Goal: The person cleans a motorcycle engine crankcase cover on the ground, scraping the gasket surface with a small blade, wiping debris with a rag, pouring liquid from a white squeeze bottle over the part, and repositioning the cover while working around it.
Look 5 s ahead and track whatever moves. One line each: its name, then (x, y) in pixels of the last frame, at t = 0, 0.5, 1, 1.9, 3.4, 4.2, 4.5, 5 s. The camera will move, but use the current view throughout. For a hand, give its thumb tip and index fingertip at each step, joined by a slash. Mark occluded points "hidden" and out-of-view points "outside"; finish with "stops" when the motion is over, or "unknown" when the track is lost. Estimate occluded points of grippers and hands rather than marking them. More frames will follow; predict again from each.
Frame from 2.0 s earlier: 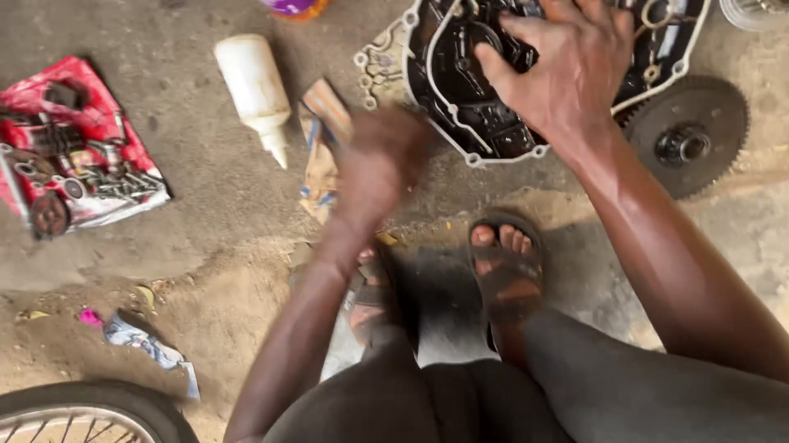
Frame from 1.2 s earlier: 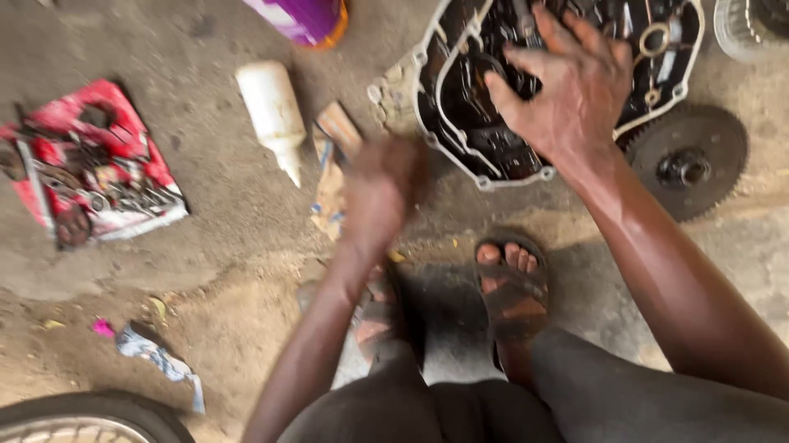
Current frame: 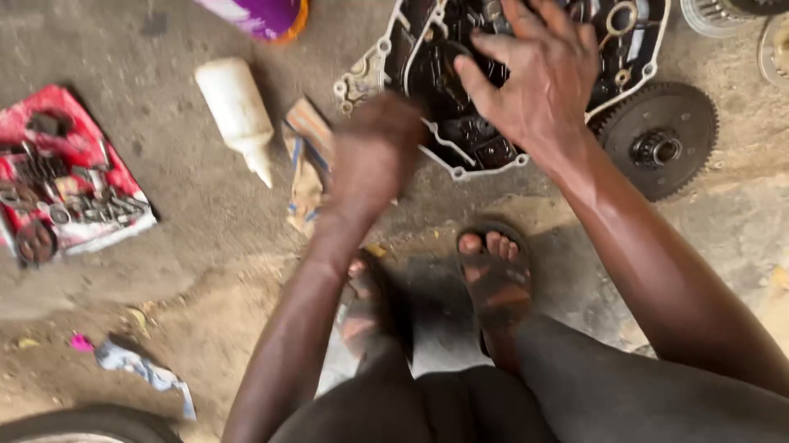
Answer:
motorcycle crankcase cover: (518, 64) (513, 59) (513, 59) (513, 59) (513, 59) (513, 59) (513, 59) (498, 78)
left hand: (432, 168)/(435, 156) (339, 140)/(338, 140) (372, 169)/(369, 164) (380, 175)/(378, 170) (381, 179)/(378, 176) (379, 179)/(377, 175) (393, 179)/(396, 164) (429, 174)/(435, 165)
right hand: (468, 72)/(487, 51) (496, 131)/(510, 112) (472, 145)/(492, 125) (490, 144)/(506, 124) (487, 148)/(503, 122) (502, 148)/(494, 123) (495, 95)/(512, 42) (510, 74)/(507, 50)

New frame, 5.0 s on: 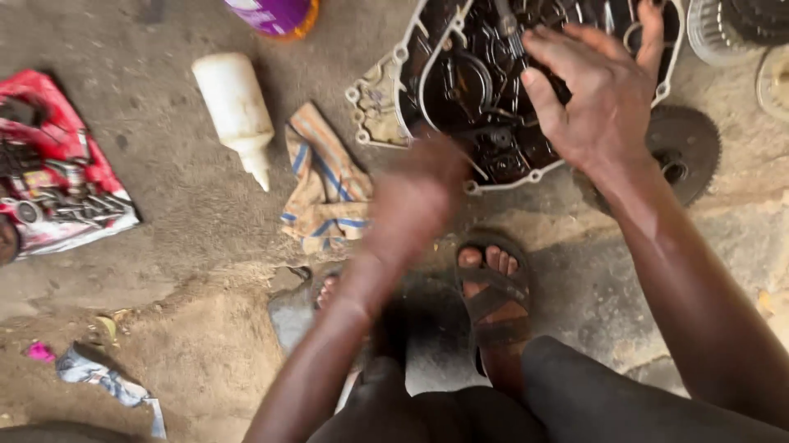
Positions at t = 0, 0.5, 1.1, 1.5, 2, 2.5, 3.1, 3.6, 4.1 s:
motorcycle crankcase cover: (524, 74) (532, 52) (558, 55) (558, 55) (558, 55) (558, 55) (594, 56) (645, 94) (610, 106)
tan rag with blue stripes: (323, 185) (323, 185) (333, 166) (434, 265) (511, 217) (429, 220) (321, 197) stops
left hand: (446, 170)/(455, 161) (473, 230)/(482, 218) (363, 213)/(339, 183) (440, 269)/(416, 236) (474, 236)/(474, 190) (401, 237)/(408, 225) (384, 126)/(366, 113) (434, 172)/(452, 175) (463, 231)/(471, 220)
right hand: (543, 71)/(538, 45) (538, 64)/(538, 44) (614, 92)/(609, 75) (456, 229)/(397, 248) (508, 238)/(482, 196) (527, 223)/(502, 198) (749, 12)/(721, 43) outside outside

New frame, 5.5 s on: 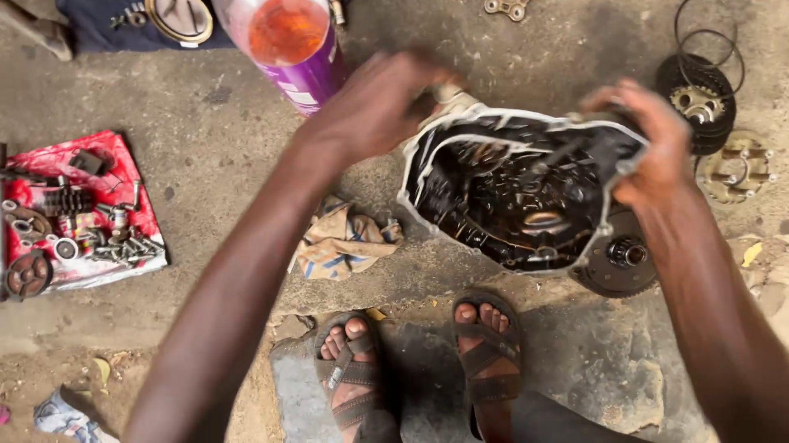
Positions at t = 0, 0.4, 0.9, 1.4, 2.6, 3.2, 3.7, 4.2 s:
motorcycle crankcase cover: (518, 182) (545, 189) (549, 187) (549, 183) (560, 198) (537, 180) (551, 179) (542, 183)
white squeeze bottle: hidden (302, 184) (356, 195) (442, 81) (593, 92) (253, 200) (289, 222) (289, 222)
left hand: (440, 105)/(465, 90) (348, 182)/(307, 151) (394, 216)/(346, 158) (480, 124)/(437, 69) (563, 108)/(564, 25) (277, 200)/(227, 162) (420, 223)/(453, 188) (412, 184)/(443, 160)
right hand: (629, 98)/(603, 118) (693, 153)/(662, 140) (692, 156)/(656, 146) (689, 165)/(663, 151) (685, 177)/(661, 162) (674, 171)/(649, 161) (682, 167)/(662, 160) (670, 170)/(651, 164)

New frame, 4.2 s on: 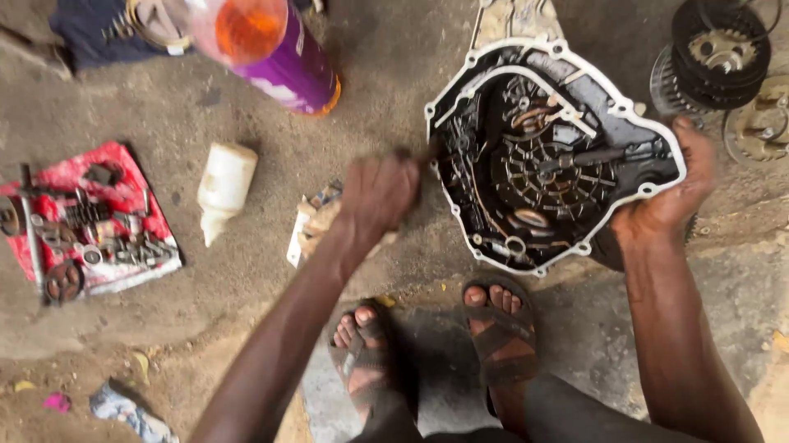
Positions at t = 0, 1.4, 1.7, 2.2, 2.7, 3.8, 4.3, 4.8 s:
left hand: (408, 160)/(440, 134) (477, 252)/(512, 210) (479, 252)/(519, 214) (527, 289)/(541, 226) (516, 296)/(529, 223) (476, 222)/(480, 221) (540, 142)/(603, 97) (595, 191)/(625, 159)
right hand: (687, 130)/(666, 125) (685, 131)/(667, 124) (686, 133)/(665, 128) (687, 140)/(661, 133) (682, 157)/(663, 155) (693, 157)/(667, 143) (685, 164)/(658, 153) (678, 170)/(655, 161)

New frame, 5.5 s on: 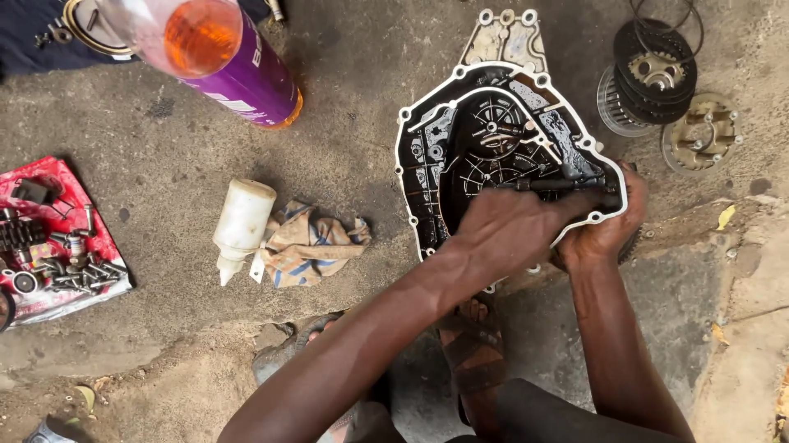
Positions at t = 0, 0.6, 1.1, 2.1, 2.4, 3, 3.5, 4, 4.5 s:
motorcycle crankcase cover: (502, 167) (506, 167) (513, 179) (515, 186) (513, 196) (516, 200) (512, 196) (509, 200) (506, 201)
left hand: (553, 216)/(603, 193) (523, 200)/(576, 159) (447, 119)/(490, 67) (426, 151)/(440, 104) (433, 153)/(462, 102) (420, 171)/(440, 105) (404, 162)/(411, 135) (376, 195)/(391, 153) (378, 199)/(379, 182)
right hand: (626, 171)/(607, 162) (637, 170)/(614, 163) (628, 175)/(611, 168) (634, 191)/(614, 186) (626, 193)/(608, 188) (633, 208)/(621, 198) (630, 207)/(617, 205) (625, 215)/(619, 203) (620, 223)/(611, 208)

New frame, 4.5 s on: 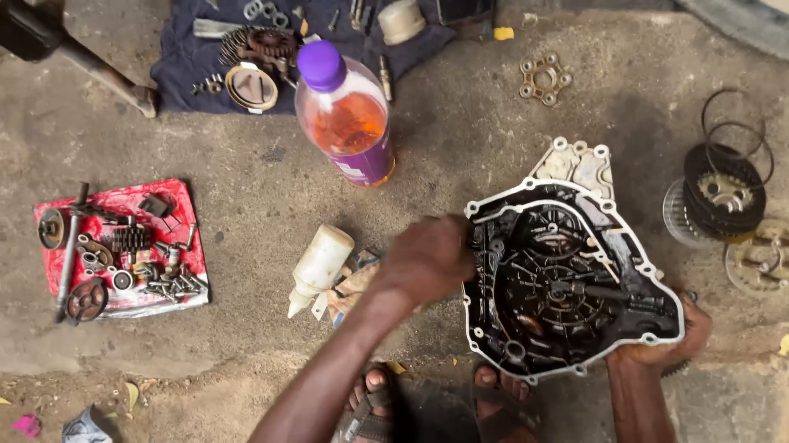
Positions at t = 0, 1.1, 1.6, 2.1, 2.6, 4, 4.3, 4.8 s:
motorcycle crankcase cover: (562, 281) (573, 247) (573, 246) (560, 242) (559, 253) (498, 288) (519, 267) (525, 267)
tan rag with blue stripes: (353, 288) (353, 288) (353, 288) (353, 288) (353, 288) (353, 288) (353, 288) (396, 302)
left hand: (458, 262)/(459, 246) (436, 260)/(468, 242) (438, 274)/(453, 257) (438, 277)/(461, 259) (482, 272)/(485, 247) (402, 284)/(410, 277) (426, 262)/(429, 275) (382, 332)/(373, 312)
right hand: (680, 328)/(670, 311) (696, 191)/(681, 183) (697, 182)/(679, 178) (694, 209)/(682, 208) (678, 284)/(657, 272) (614, 282)/(597, 277) (621, 272)/(600, 263) (514, 335)/(513, 297)

